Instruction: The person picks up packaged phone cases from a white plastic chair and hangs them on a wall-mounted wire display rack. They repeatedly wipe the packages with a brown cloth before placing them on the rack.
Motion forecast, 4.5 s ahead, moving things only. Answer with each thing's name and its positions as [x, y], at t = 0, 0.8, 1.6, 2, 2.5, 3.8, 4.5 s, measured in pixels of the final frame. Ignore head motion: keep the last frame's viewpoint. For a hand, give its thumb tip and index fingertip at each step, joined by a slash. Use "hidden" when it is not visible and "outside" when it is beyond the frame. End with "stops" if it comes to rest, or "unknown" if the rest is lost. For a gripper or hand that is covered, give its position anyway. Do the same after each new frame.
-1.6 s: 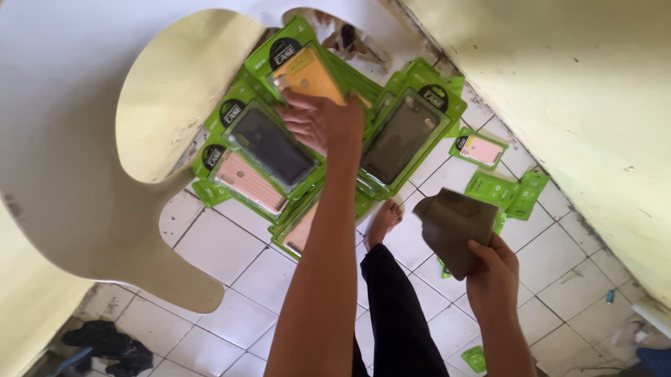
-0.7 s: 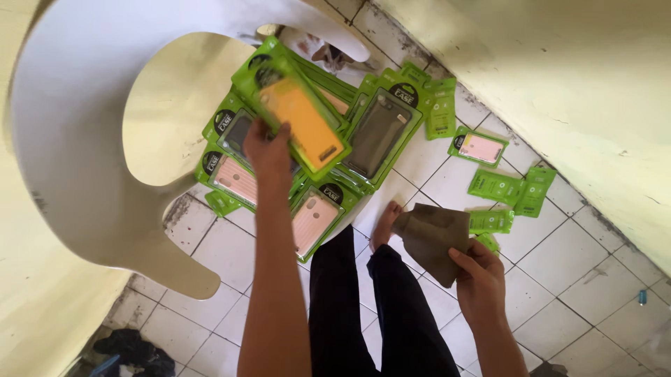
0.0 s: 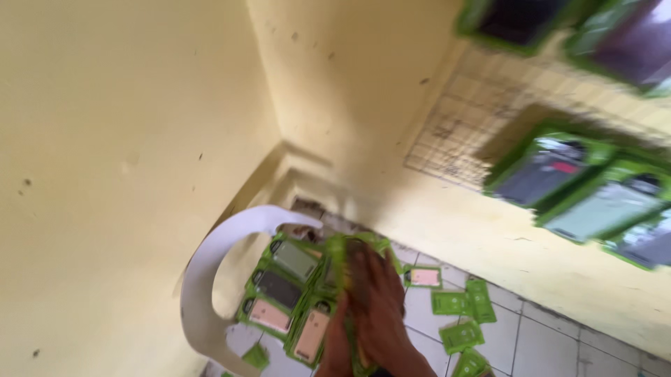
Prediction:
brown cloth: [363, 270] [420, 235] [456, 301] [489, 303] [437, 362] [353, 310] [305, 274]
packaged orange phone case: [341, 298] [367, 279] [406, 310] [437, 356] [391, 299] [300, 345] [298, 368]
left hand: [343, 305]/[354, 283] [346, 289]/[364, 267] [426, 325]/[448, 309] [453, 336]/[477, 319] [401, 316]/[419, 293] [261, 341]/[273, 328] [263, 342]/[277, 341]
right hand: [351, 302]/[360, 260] [430, 296]/[428, 254] [495, 325]/[474, 293] [501, 335]/[504, 283] outside/[463, 357] [352, 311]/[350, 305] [319, 273]/[316, 265]

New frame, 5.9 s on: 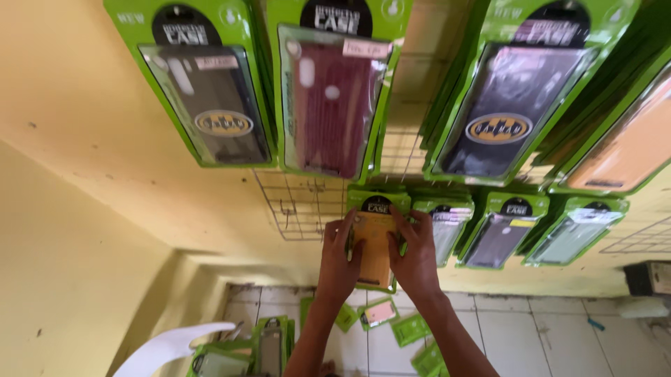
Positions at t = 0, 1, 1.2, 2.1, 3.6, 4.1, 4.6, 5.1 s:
packaged orange phone case: [374, 243] [399, 219] stops
left hand: [360, 244]/[353, 208] [344, 264]/[330, 236] [290, 316]/[280, 299] outside outside outside outside outside
right hand: [390, 234]/[392, 206] [368, 305]/[367, 276] [341, 331]/[336, 305] outside outside outside outside outside

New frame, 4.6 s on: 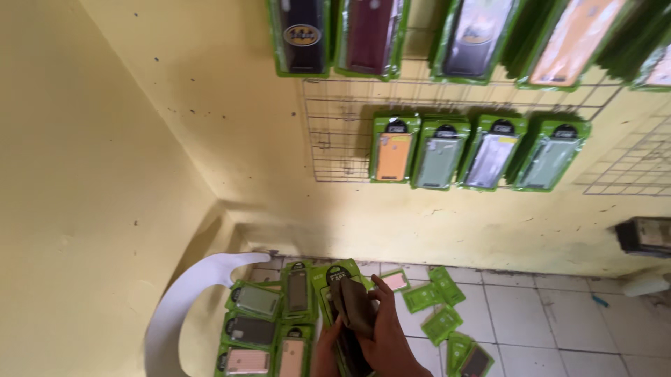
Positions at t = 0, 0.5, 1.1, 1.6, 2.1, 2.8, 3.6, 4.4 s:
brown cloth: [353, 305] [406, 303] outside [449, 350] [441, 311] [464, 338] [310, 325] [261, 327]
packaged black phone case: [344, 319] [407, 360] [360, 329] [445, 347] [444, 362] [407, 332] [263, 371] [287, 340]
left hand: [337, 314]/[344, 302] [383, 338]/[401, 323] [333, 329]/[349, 308] [428, 340]/[441, 321] [415, 341]/[433, 328] [388, 332]/[364, 315] [248, 374]/outside [275, 339]/[271, 336]
right hand: [365, 331]/[376, 283] [413, 324]/[405, 288] outside/[420, 357] [454, 370]/[447, 327] [449, 329]/[446, 288] [449, 346]/[443, 331] [309, 323]/[312, 315] [311, 293]/[311, 288]

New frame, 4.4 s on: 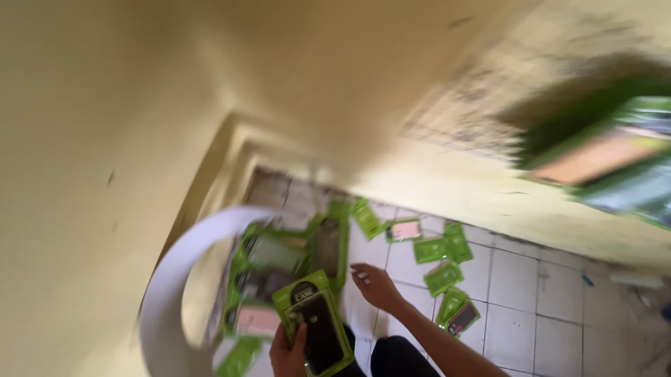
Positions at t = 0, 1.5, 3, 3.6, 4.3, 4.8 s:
brown cloth: [273, 285] [273, 285] [301, 279] [357, 294] [508, 292] outside
packaged black phone case: [318, 328] [503, 103] hidden hidden [534, 105] [534, 105]
packaged pink phone case: [257, 319] [257, 319] [279, 302] [276, 327] [427, 313] [419, 281]
left hand: [304, 327]/[296, 316] [531, 97]/[520, 63] [292, 302]/[271, 323] [288, 333]/[267, 333] [422, 306]/[428, 279] [389, 307]/[412, 272]
right hand: [355, 277]/[352, 266] [513, 190]/[553, 151] [313, 275]/[312, 261] [357, 290]/[352, 283] [491, 329]/[506, 278] outside

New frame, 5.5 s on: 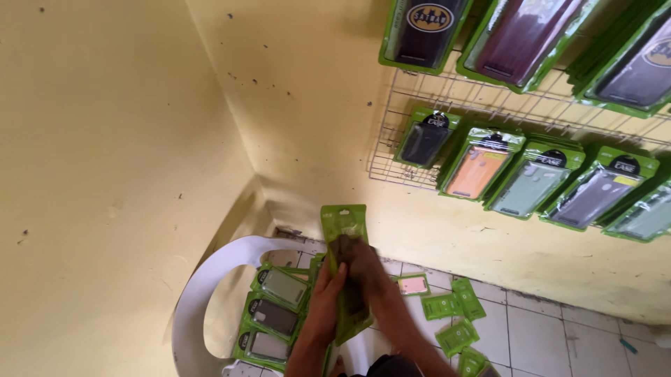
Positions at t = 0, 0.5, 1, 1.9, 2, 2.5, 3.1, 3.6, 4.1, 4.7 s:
brown cloth: [350, 262] [315, 235] [296, 273] [288, 318] [288, 314] [301, 311] stops
packaged pink phone case: [348, 270] [315, 259] [278, 237] outside outside [351, 282] [422, 162] [431, 157] [425, 151] [407, 161]
left hand: [337, 266]/[346, 251] [296, 262]/[313, 245] [253, 250]/[279, 235] outside outside [344, 282]/[333, 273] [415, 162]/[410, 137] [421, 160]/[419, 135] [418, 151]/[415, 126] [351, 271]/[343, 258]
right hand: [376, 272]/[365, 257] [305, 273]/[300, 225] [308, 298]/[307, 265] [300, 319]/[302, 316] [300, 316]/[298, 309] [370, 270]/[370, 252] [427, 182]/[439, 152] [433, 180]/[446, 149] [426, 189]/[438, 160] [380, 275]/[377, 260]

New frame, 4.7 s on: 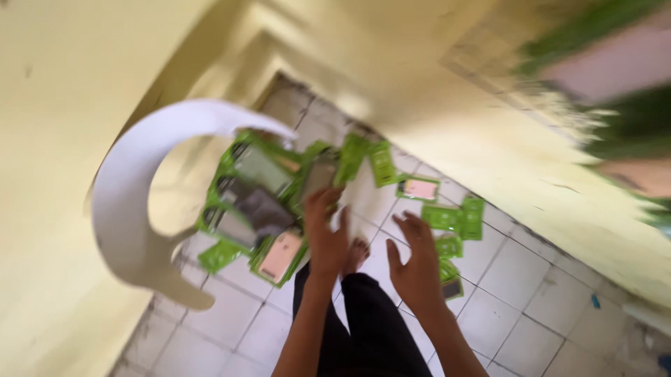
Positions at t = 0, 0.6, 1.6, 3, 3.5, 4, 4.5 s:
brown cloth: [264, 213] [264, 213] [265, 190] [389, 245] [375, 248] outside outside
packaged smoky gray phone case: [318, 178] [318, 178] [318, 178] [334, 163] [348, 288] [408, 280] [434, 317]
left hand: [346, 211]/[342, 189] [268, 213]/[247, 216] [270, 200]/[258, 210] [330, 187]/[323, 165] [347, 307]/[349, 267] [375, 306]/[423, 307] [435, 342]/[429, 294]
right hand: [388, 241]/[394, 216] [303, 249]/[300, 240] [311, 246]/[308, 242] [404, 241]/[398, 237] [368, 270]/[376, 226] outside outside/[495, 353]

